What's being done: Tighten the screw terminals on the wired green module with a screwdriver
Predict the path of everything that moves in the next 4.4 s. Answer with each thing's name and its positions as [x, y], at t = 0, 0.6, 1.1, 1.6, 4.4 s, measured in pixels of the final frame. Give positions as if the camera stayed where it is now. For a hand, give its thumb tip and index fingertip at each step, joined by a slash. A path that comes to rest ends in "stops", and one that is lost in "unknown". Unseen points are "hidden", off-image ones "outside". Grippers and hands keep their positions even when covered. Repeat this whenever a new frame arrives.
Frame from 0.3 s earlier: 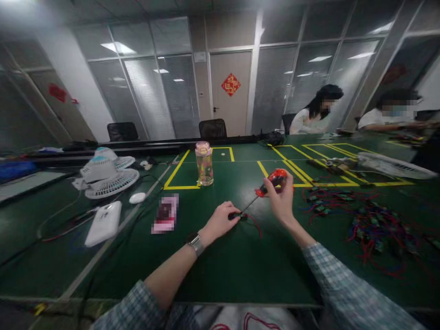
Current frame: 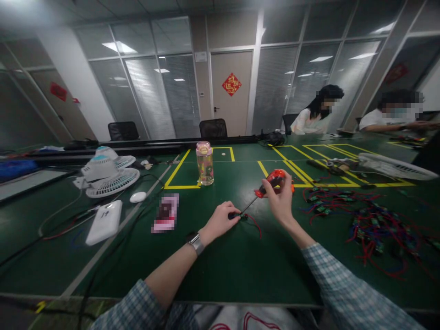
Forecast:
red and black screwdriver: [264, 189] [258, 188] [248, 185] [247, 187] [251, 185]
right hand: [264, 180]/[274, 171] [254, 182]/[265, 164] [253, 174]/[248, 164] [250, 177]/[247, 165] [258, 174]/[254, 164]

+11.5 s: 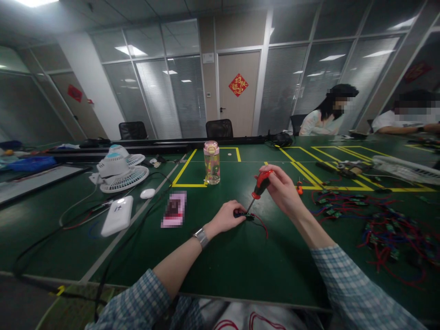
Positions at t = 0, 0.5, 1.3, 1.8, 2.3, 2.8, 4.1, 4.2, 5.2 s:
right hand: [270, 173]/[265, 170] [270, 172]/[265, 170] [261, 178]/[259, 172] [266, 175]/[256, 169] [267, 174]/[260, 166] [268, 172]/[260, 169] [272, 169]/[266, 169] [272, 171]/[268, 170] [271, 171]/[265, 170]

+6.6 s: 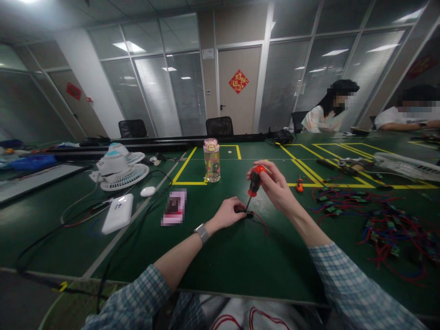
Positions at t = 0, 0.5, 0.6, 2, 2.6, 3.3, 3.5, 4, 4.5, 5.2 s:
red and black screwdriver: [254, 188] [254, 188] [255, 186] [259, 186] [261, 187] [259, 187] [260, 188] [261, 187] [260, 186] [263, 188]
right hand: [261, 173]/[254, 166] [260, 172]/[257, 166] [263, 170]/[258, 163] [270, 172]/[266, 163] [266, 175]/[268, 166] [273, 173]/[268, 167] [272, 172]/[268, 165] [272, 175]/[268, 167] [274, 172]/[267, 165] [274, 174]/[272, 167]

